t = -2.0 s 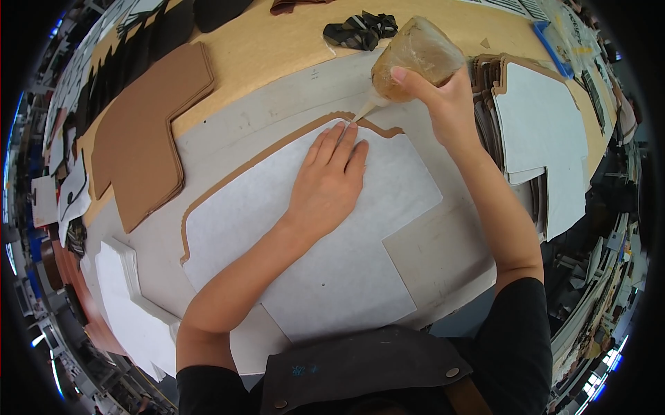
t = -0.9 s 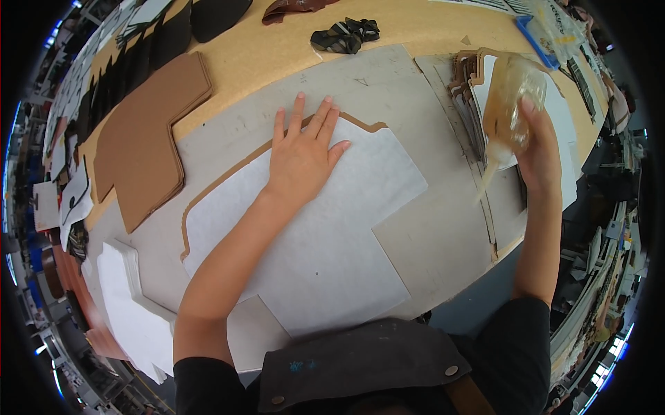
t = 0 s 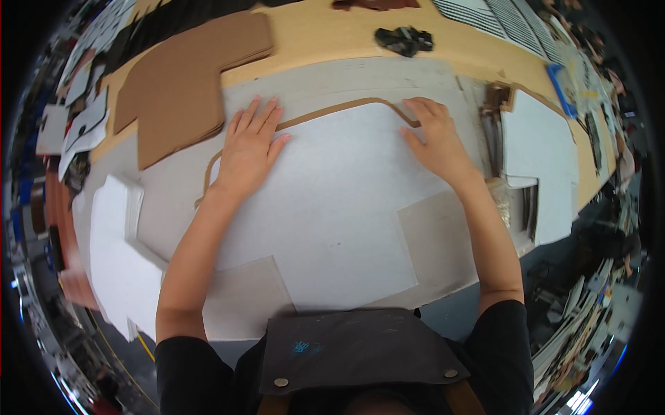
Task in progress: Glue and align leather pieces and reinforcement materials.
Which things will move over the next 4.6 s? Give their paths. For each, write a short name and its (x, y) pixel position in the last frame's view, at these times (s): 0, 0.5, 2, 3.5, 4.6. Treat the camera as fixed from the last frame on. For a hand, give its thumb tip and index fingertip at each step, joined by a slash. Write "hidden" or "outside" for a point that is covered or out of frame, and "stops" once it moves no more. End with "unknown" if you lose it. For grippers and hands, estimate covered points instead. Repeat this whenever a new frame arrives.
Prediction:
leather panel with white reinforcement backing: (327, 197) (318, 199) (327, 203) (550, 163) (548, 159)
left hand: (283, 135)/(279, 107) (213, 154)/(212, 144) (206, 170)/(204, 184) (519, 110)/(500, 110) (217, 119)/(216, 113)
right hand: (409, 131)/(411, 103) (405, 105)/(406, 94) (434, 153)/(430, 154) (606, 180)/(600, 182) (486, 198)/(503, 178)

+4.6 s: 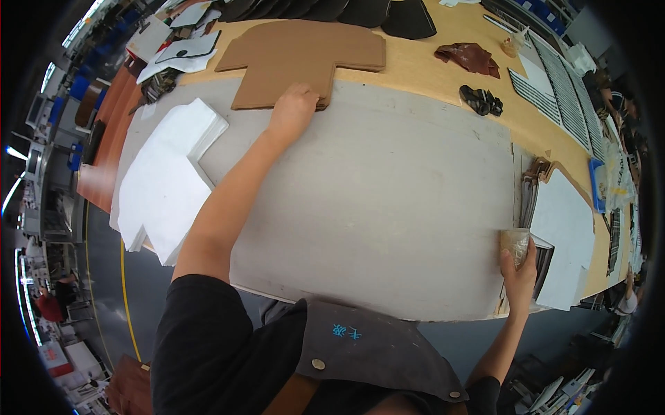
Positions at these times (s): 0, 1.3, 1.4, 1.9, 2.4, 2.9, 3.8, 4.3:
clear glue squeeze bottle: (514, 249) (524, 202) (506, 177) (338, 99) (285, 116) (282, 117) (315, 98) (315, 96)
brown T-shaped leather piece: (294, 57) (386, 194) (382, 198) (369, 198) (350, 193) (348, 195) (352, 189) (351, 188)
left hand: (315, 102)/(316, 97) (430, 269)/(414, 265) (405, 251)/(388, 252) (310, 202)/(314, 184) (315, 209)/(317, 188) (315, 207)/(316, 187) (308, 212)/(316, 189) (308, 214)/(316, 190)
right hand: (508, 250)/(526, 239) (539, 193)/(520, 162) (524, 167)/(504, 139) (358, 105)/(367, 89) (308, 126)/(317, 109) (305, 128)/(314, 112) (334, 109)/(344, 98) (332, 110)/(342, 100)

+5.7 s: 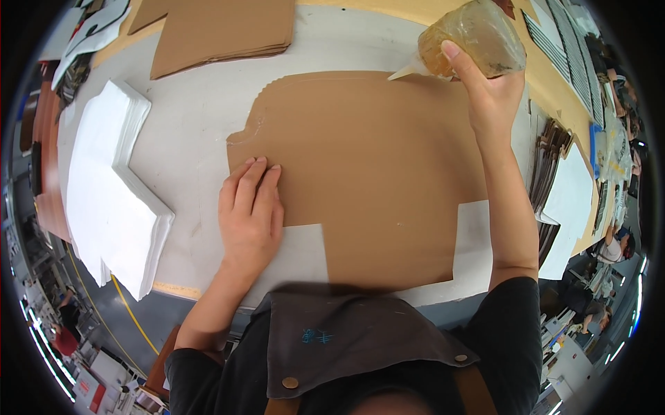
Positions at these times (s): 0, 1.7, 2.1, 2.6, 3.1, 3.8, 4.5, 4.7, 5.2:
clear glue squeeze bottle: (468, 44) (546, 127) (552, 136) (553, 168) (548, 199) (526, 197) (520, 191) (518, 195) (512, 220)
left hand: (266, 193)/(273, 168) (243, 191)/(254, 168) (243, 185)/(255, 163) (245, 179)/(255, 157) (244, 179)/(254, 155) (246, 178)/(256, 156) (252, 177)/(260, 157) (251, 176)/(260, 156) (253, 172)/(262, 151)
right hand: (444, 45)/(460, 31) (538, 123)/(545, 115) (548, 130)/(552, 125) (547, 164)/(556, 159) (546, 195)/(553, 188) (529, 197)/(532, 184) (520, 191)/(522, 176) (516, 195)/(522, 177) (510, 221)/(516, 199)

